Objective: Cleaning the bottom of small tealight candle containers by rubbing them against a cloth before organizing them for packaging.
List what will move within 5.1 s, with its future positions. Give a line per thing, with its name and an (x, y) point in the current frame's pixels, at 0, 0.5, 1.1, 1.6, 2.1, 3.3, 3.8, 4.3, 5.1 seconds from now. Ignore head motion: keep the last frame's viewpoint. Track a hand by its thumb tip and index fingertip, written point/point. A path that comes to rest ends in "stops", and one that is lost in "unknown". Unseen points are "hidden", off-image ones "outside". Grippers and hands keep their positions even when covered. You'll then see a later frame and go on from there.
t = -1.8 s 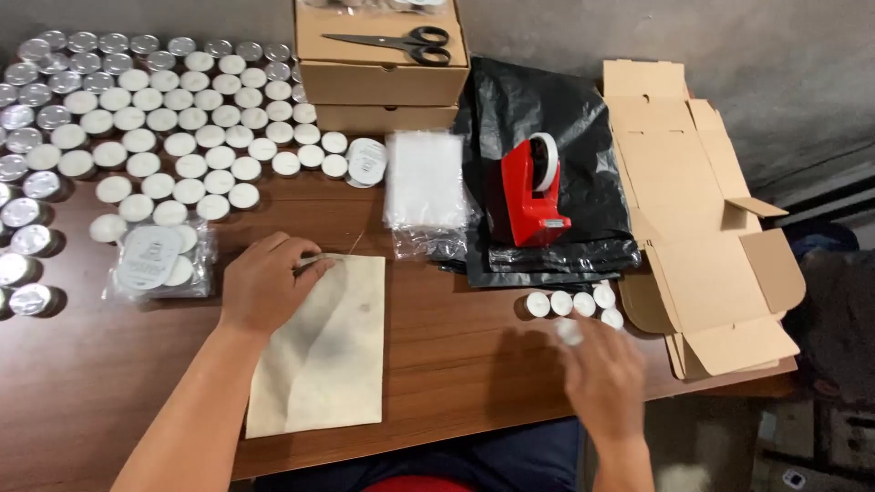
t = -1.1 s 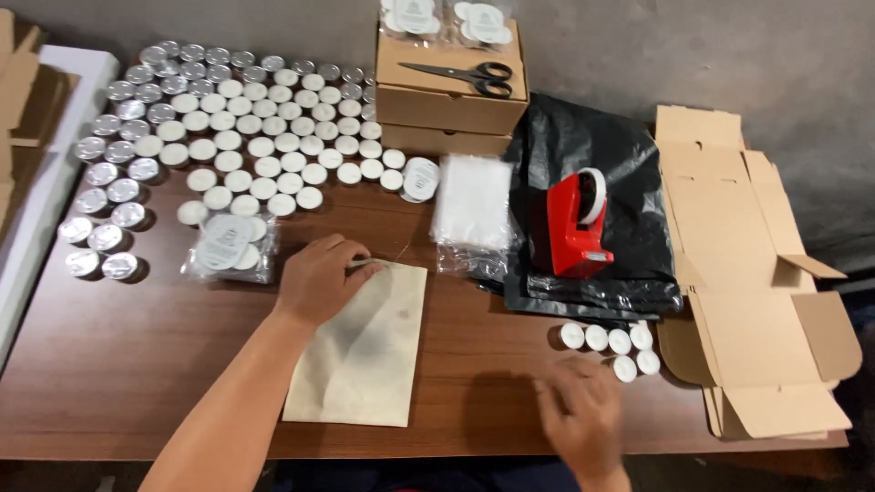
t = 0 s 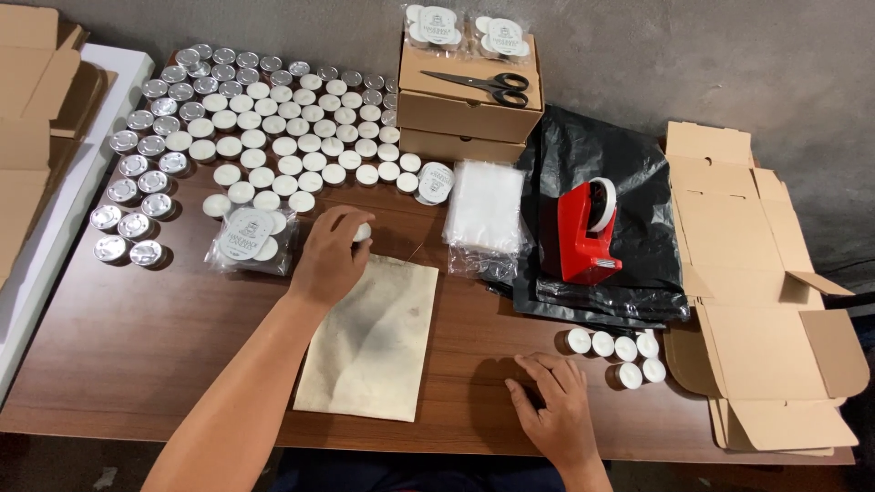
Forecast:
white tealight candle in metal cup: (361, 232) (394, 295) (391, 309) (366, 354) (353, 369) (364, 356) (402, 281) (387, 305) (385, 305)
left hand: (364, 239)/(370, 217) (399, 314)/(408, 272) (389, 266)/(389, 262) (388, 260)/(387, 257) stops
right hand: (511, 381)/(516, 360) (491, 385)/(493, 353) (389, 316)/(390, 298) (377, 357)/(375, 348) (351, 381)/(357, 373) (367, 368)/(356, 346) (396, 296)/(397, 275) (392, 313)/(381, 298) (370, 341)/(367, 321)

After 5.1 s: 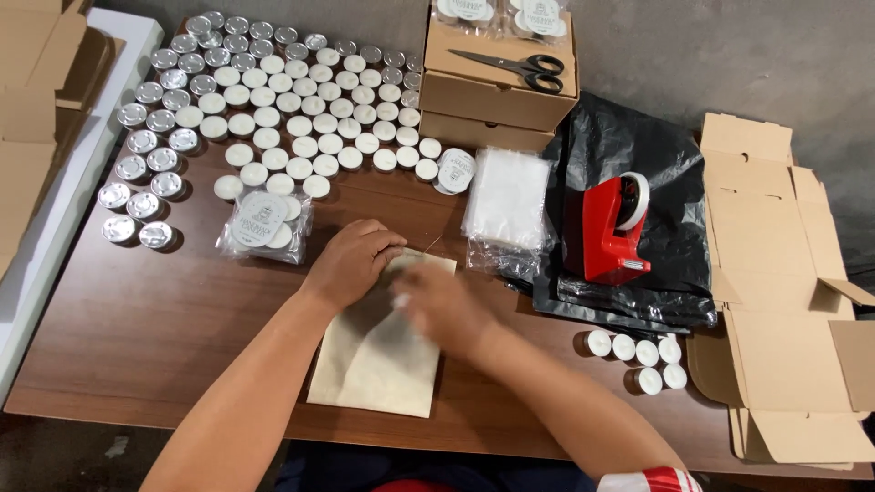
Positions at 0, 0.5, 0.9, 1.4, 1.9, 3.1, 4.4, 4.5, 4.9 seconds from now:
white tealight candle in metal cup: (401, 301) (363, 367) (360, 368) (363, 374) (403, 299) (417, 285) (393, 332) (383, 361) (379, 364)
right hand: (382, 334)/(380, 313) (359, 373)/(354, 357) (361, 374)/(360, 367) (363, 383)/(352, 366) (398, 306)/(393, 286) (410, 300)/(409, 278) (383, 351)/(377, 334) (372, 386)/(370, 372) (376, 388)/(360, 369)

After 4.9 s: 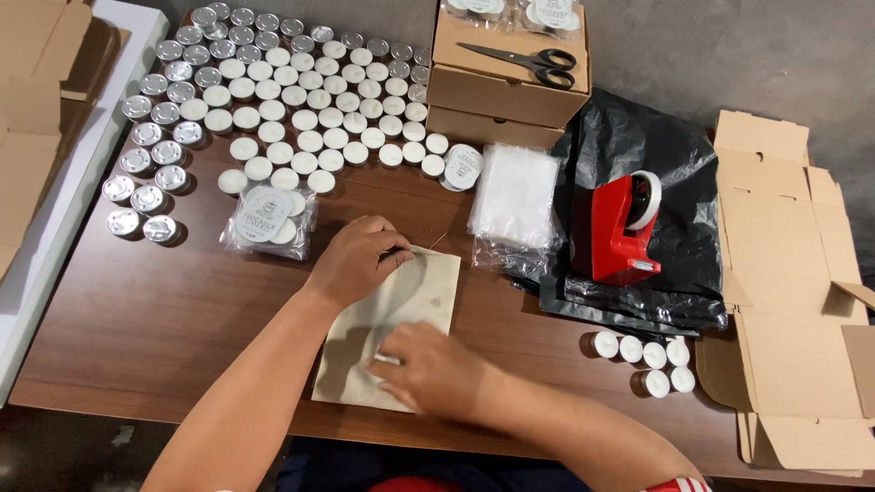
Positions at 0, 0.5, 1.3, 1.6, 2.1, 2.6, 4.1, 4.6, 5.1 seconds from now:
white tealight candle in metal cup: (384, 362) (389, 337) (401, 326) (383, 368) (402, 317) (422, 280) (422, 290) (405, 316) (402, 323)
right hand: (381, 386)/(365, 367) (396, 350)/(384, 349) (417, 321)/(399, 336) (384, 369)/(380, 372) (411, 306)/(404, 300) (413, 293)/(413, 273) (403, 291)/(438, 291) (405, 326)/(393, 312) (397, 346)/(402, 306)

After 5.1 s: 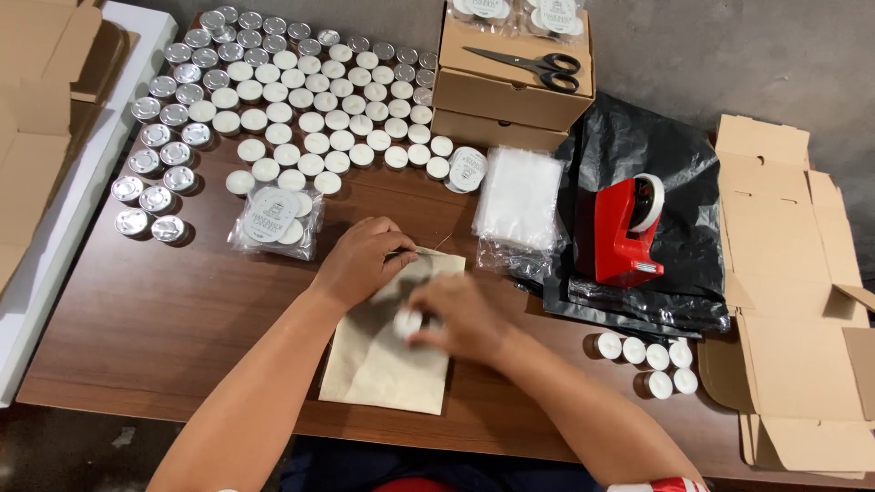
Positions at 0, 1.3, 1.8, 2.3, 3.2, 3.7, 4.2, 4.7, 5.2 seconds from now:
white tealight candle in metal cup: (407, 324) (432, 291) (397, 354) (385, 371) (421, 291) (407, 331) (379, 367) (423, 282) (393, 338)
right hand: (403, 347)/(408, 307) (423, 293)/(432, 298) (386, 374)/(402, 350) (383, 389)/(385, 367) (415, 305)/(419, 292) (406, 336)/(402, 325) (386, 389)/(381, 376) (417, 295)/(422, 282) (401, 350)/(398, 340)

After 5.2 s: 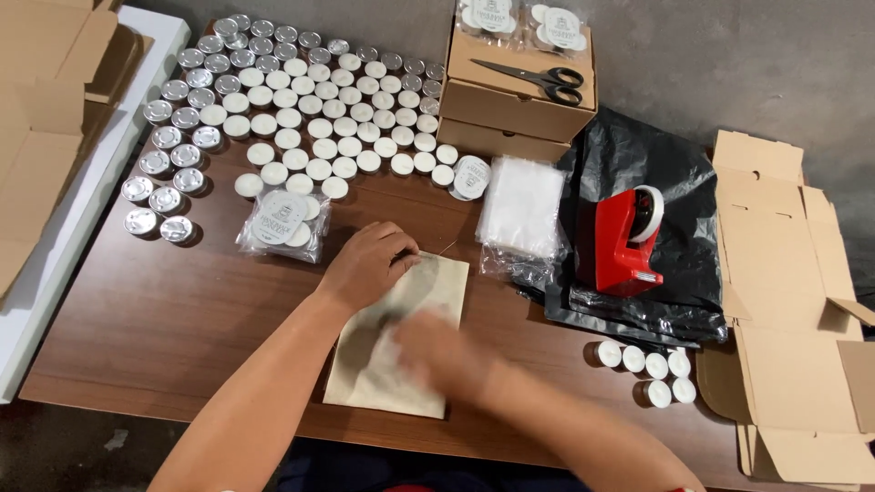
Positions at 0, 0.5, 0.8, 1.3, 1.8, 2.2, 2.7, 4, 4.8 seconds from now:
white tealight candle in metal cup: (395, 343) (373, 378) (380, 366) (378, 371) (423, 297) (402, 355) (459, 273) (495, 263) (422, 325)
left hand: (416, 257)/(412, 253) (416, 259)/(412, 257) (417, 258)/(410, 257) (417, 259)/(410, 252) (416, 260)/(412, 255) (417, 259)/(412, 256) (390, 354)/(408, 296) (402, 268)/(386, 226) (405, 375)/(417, 261)
right hand: (402, 355)/(400, 345) (380, 397)/(373, 382) (386, 383)/(397, 389) (390, 394)/(393, 392) (428, 310)/(430, 309) (408, 373)/(390, 339) (471, 263)/(449, 252) (485, 269)/(483, 243) (413, 339)/(415, 314)

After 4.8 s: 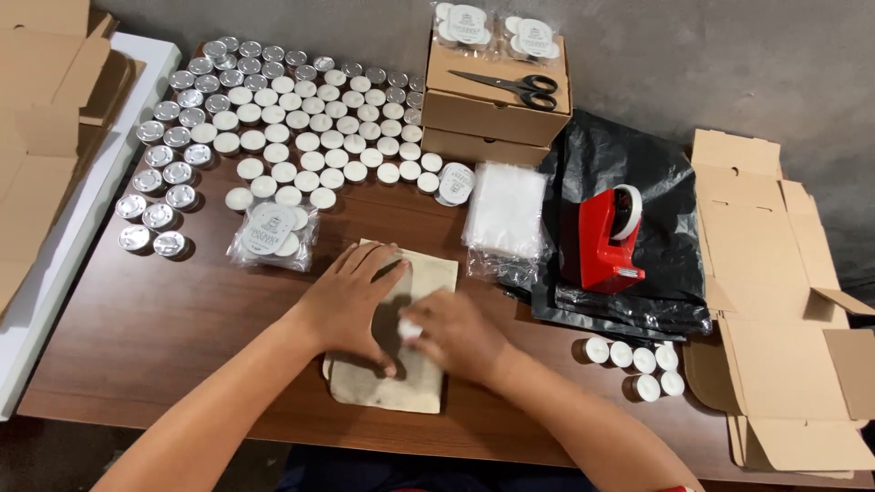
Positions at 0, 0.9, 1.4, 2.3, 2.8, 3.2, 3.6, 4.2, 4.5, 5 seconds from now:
white tealight candle in metal cup: (410, 328) (413, 314) (416, 308) (409, 367) (429, 314) (410, 339) (412, 326) (401, 344) (415, 309) (409, 336)
left hand: (395, 378)/(403, 266) (394, 390)/(398, 269) (395, 391)/(398, 268) (388, 395)/(396, 265) (388, 399)/(395, 265) (405, 391)/(404, 273) (405, 393)/(403, 274) stops
right hand: (402, 342)/(403, 318) (407, 327)/(409, 305) (403, 322)/(407, 297) (399, 385)/(394, 361) (419, 326)/(417, 301) (406, 352)/(400, 334) (404, 340)/(405, 318) (394, 358)/(392, 334) (408, 322)/(407, 298) (399, 353)/(401, 328)

